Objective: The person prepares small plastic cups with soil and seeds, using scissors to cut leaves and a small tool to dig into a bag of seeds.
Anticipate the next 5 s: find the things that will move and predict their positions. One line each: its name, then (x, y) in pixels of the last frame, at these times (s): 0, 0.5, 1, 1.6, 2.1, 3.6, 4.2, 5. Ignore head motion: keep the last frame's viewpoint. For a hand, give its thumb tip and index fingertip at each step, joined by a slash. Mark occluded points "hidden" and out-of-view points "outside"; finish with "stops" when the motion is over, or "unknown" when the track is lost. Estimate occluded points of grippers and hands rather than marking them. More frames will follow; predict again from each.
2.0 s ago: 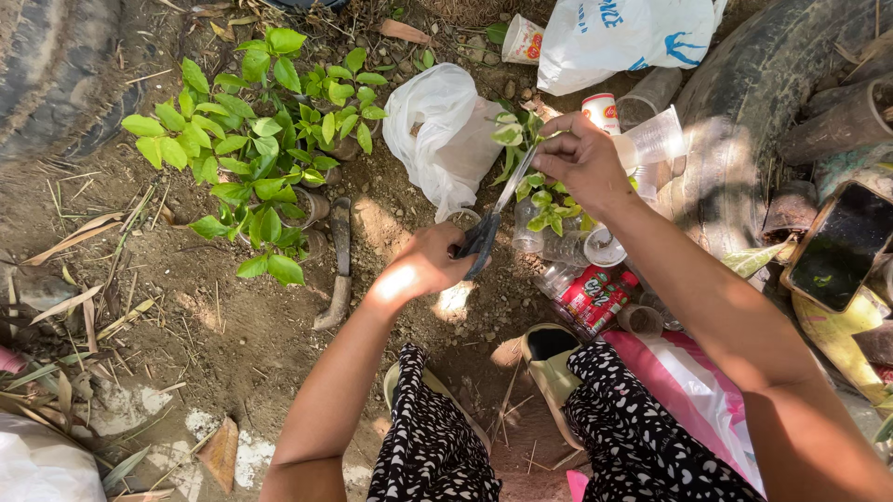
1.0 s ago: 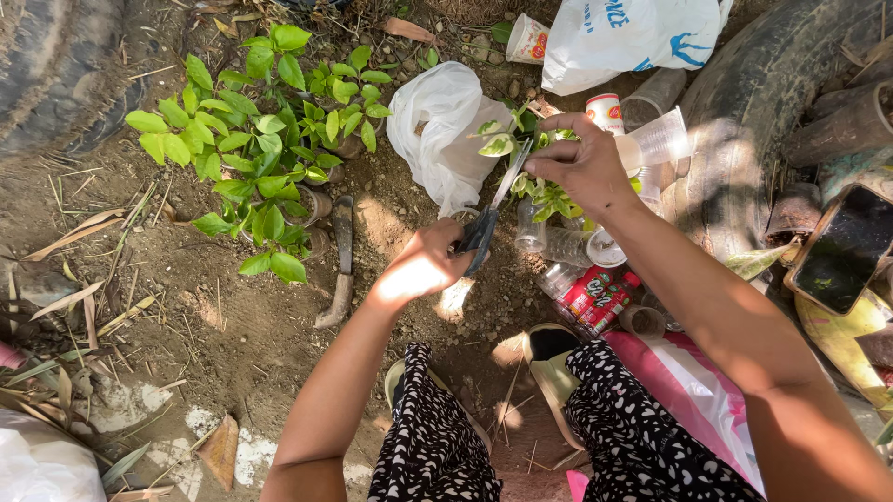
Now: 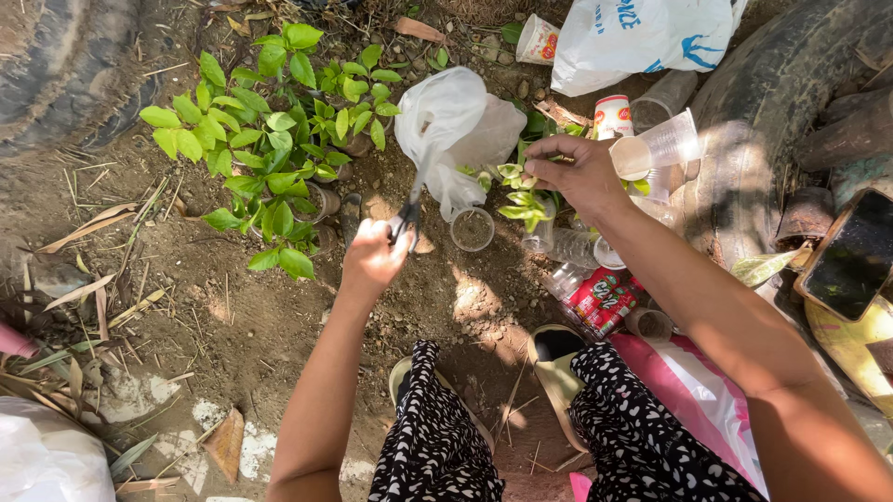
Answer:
black-handled scissors: (410, 209) (392, 235) stops
small variegated plant cutting: (516, 177) (466, 187) (458, 212) (476, 228) stops
left hand: (410, 235)/(395, 237) (467, 223)/(461, 207) (456, 224)/(454, 209) (455, 242)/(461, 224) (458, 231)/(459, 224) (450, 221)/(450, 213) (455, 222)/(453, 216) (449, 232)/(450, 223)
right hand: (531, 167)/(529, 156) (504, 190)/(500, 183) (504, 236)/(504, 212) (480, 249)/(486, 205) (481, 247)/(486, 204) (514, 265)/(523, 253) (503, 258)/(503, 248) (509, 220)/(498, 204)

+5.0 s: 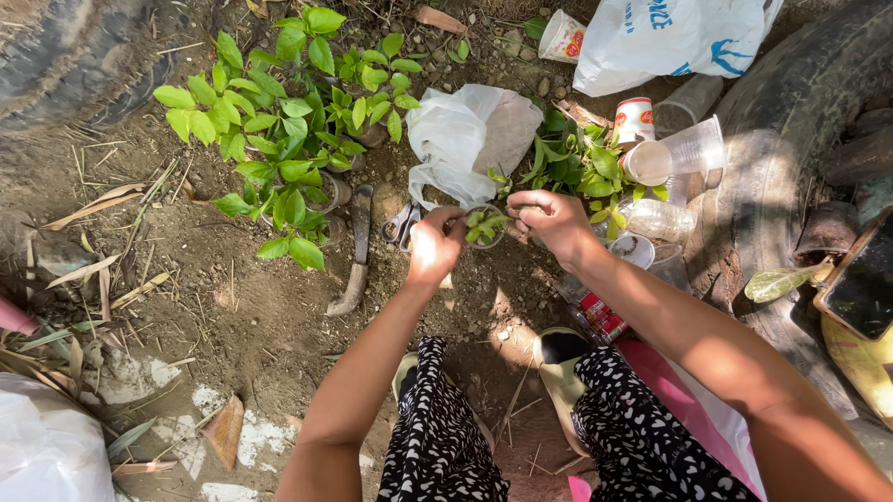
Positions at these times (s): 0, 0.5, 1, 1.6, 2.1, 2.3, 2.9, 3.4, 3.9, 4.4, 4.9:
small variegated plant cutting: (484, 224) (484, 224) (474, 227) (460, 223) (383, 213) (384, 207) (372, 190) (369, 186) (369, 183) (378, 168) (384, 153)
small clear plastic cup with soil: (484, 227) (484, 227) (481, 232) (463, 228) (382, 212) (383, 207) (375, 188) (370, 186) (370, 181) (377, 169) (387, 156)
translucent white plastic bag: (469, 138) (469, 138) (469, 138) (469, 138) (489, 126) (483, 126) (519, 132) (505, 144) (505, 144) (505, 144) (491, 142)
left hand: (461, 227)/(462, 217) (463, 222)/(464, 210) (450, 231)/(457, 213) (440, 219)/(440, 209) (366, 218)/(356, 201) (369, 214)/(358, 199) (355, 195)/(350, 186) (351, 191)/(346, 183) (352, 189)/(346, 179) (360, 179)/(355, 170) (370, 168)/(365, 160)
right hand: (523, 217)/(512, 201) (517, 220)/(511, 200) (508, 234)/(500, 213) (496, 238)/(486, 206) (405, 164)/(395, 151) (411, 177)/(394, 152) (446, 133)/(447, 122) (439, 178)/(428, 162) (422, 171)/(405, 137) (423, 188)/(413, 170) (441, 166)/(431, 142)

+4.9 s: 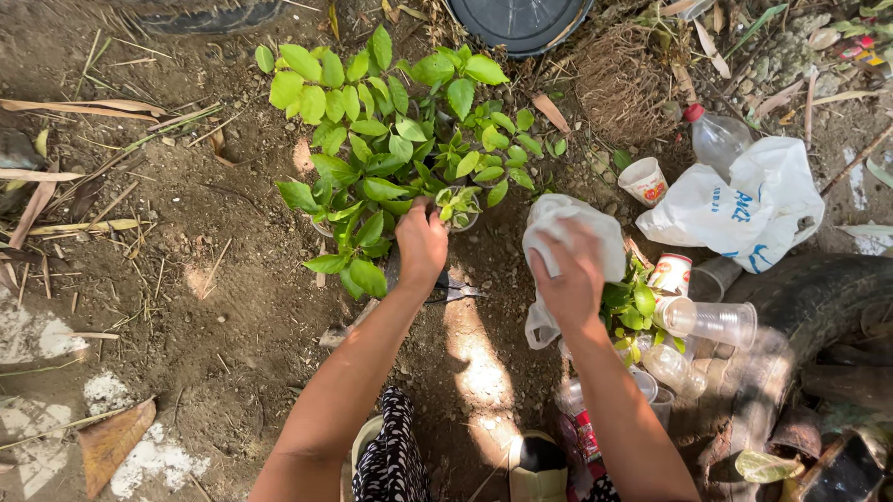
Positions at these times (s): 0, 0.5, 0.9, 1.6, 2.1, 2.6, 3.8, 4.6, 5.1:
small variegated plant cutting: (456, 205) (494, 192) (486, 196) (440, 185) (461, 195) (466, 206) stops
small clear plastic cup with soil: (458, 209) (474, 204) (476, 203) (439, 192) (460, 197) (465, 209) stops
left hand: (436, 212)/(432, 203) (442, 207)/(438, 190) (458, 226)/(464, 212) (433, 219)/(429, 208) (452, 226)/(445, 214) (456, 232)/(450, 213) (451, 234)/(443, 205) (489, 273)/(479, 267) (636, 389)/(636, 371)
right hand: (531, 251)/(538, 229) (546, 283)/(556, 247) (511, 225)/(504, 203) (471, 253)/(469, 233) (461, 246)/(458, 228) (476, 258)/(474, 241) (473, 258)/(473, 239) (506, 290)/(500, 264) (689, 387)/(683, 365)

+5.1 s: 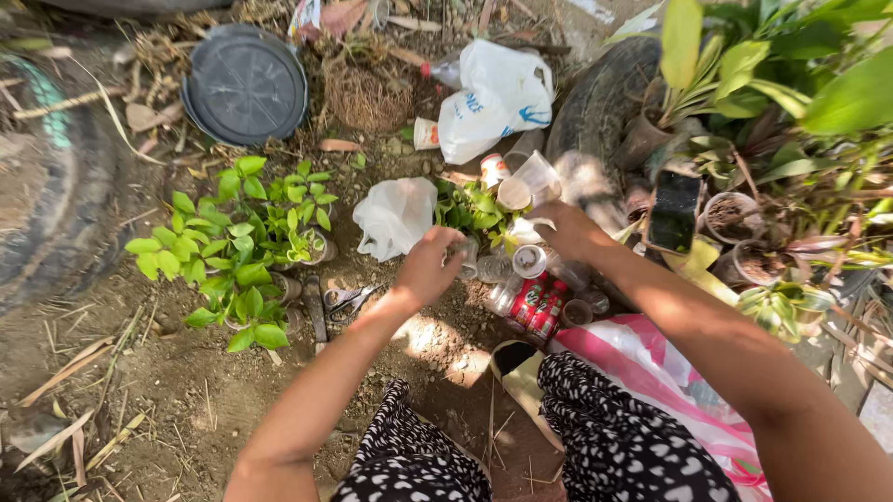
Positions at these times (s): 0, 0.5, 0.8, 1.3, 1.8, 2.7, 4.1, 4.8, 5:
black-handled scissors: (346, 297) (346, 297) (346, 297) (346, 297) (346, 297) (346, 297) (346, 297) (346, 297) (341, 277)
dirty clear plastic cup: hidden hidden hidden (518, 214) (489, 236) (405, 229) (358, 237) (398, 254) (399, 281)
left hand: (464, 253)/(463, 242) (506, 224)/(501, 211) (499, 222)/(496, 214) (505, 227)/(489, 187) (492, 257)/(475, 216) (365, 206)/(384, 203) (313, 250)/(323, 211) (375, 270)/(363, 243) (347, 298)/(328, 258)
right hand: (537, 230)/(526, 218) (546, 225)/(536, 217) (570, 222)/(570, 207) (549, 227)/(539, 224) (477, 268)/(486, 210) (451, 250)/(451, 220) (388, 253)/(370, 250) (386, 282)/(383, 245) (400, 302)/(387, 268)

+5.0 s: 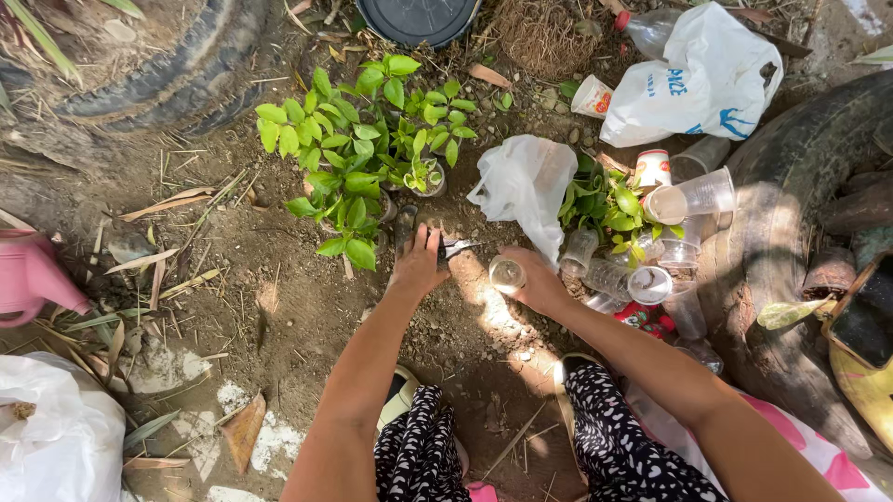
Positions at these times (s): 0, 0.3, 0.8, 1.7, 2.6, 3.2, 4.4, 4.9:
black-handled scissors: (446, 250) (446, 258) (468, 282) hidden (506, 271) (507, 270) (492, 272) (443, 260)
left hand: (445, 272)/(438, 225) (435, 278)/(436, 254) (458, 291)/(457, 286) (508, 289)/(506, 281) (503, 293)/(504, 284) (497, 291)/(502, 279) (485, 277)/(488, 268) (457, 279)/(449, 245)

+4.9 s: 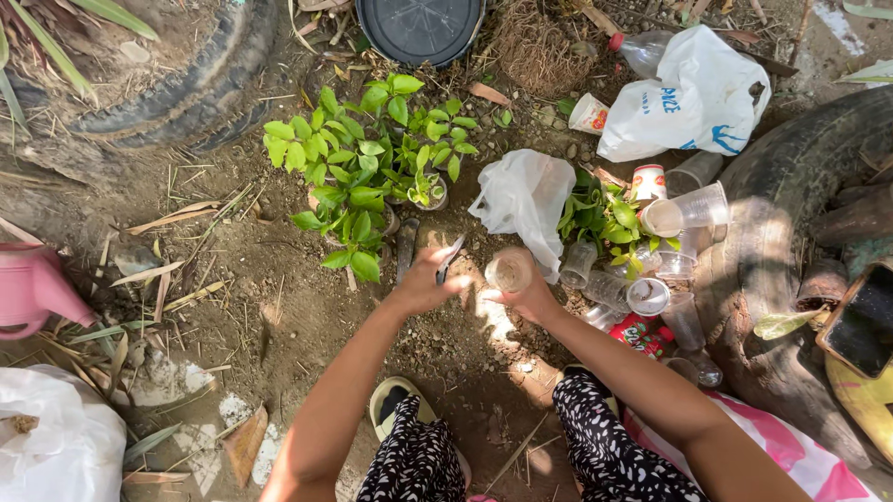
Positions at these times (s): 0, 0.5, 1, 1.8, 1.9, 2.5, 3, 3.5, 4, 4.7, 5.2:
black-handled scissors: (446, 262) (449, 253) (453, 239) stops
dirty clear plastic cup: (509, 271) (478, 237) (519, 249) (505, 250) (495, 266) (473, 266) (476, 266) (486, 267) (507, 263) stops
left hand: (460, 281)/(452, 248) (474, 250)/(465, 206) (513, 274)/(507, 231) (495, 266)/(486, 228) (487, 273)/(479, 246) (457, 260)/(457, 254) (468, 261)/(464, 252) (475, 267)/(474, 256) (497, 268)/(498, 259) (504, 267)/(502, 250) (484, 283)/(489, 279)
right hand: (491, 300)/(499, 255) (513, 278)/(523, 229) (550, 250)/(538, 252) (512, 272)/(504, 263) (510, 287)/(493, 269) (505, 239)/(497, 224) (490, 268)/(490, 230) (515, 267)/(509, 251) (529, 228)/(518, 236) (546, 247)/(542, 229) (517, 310)/(525, 281)

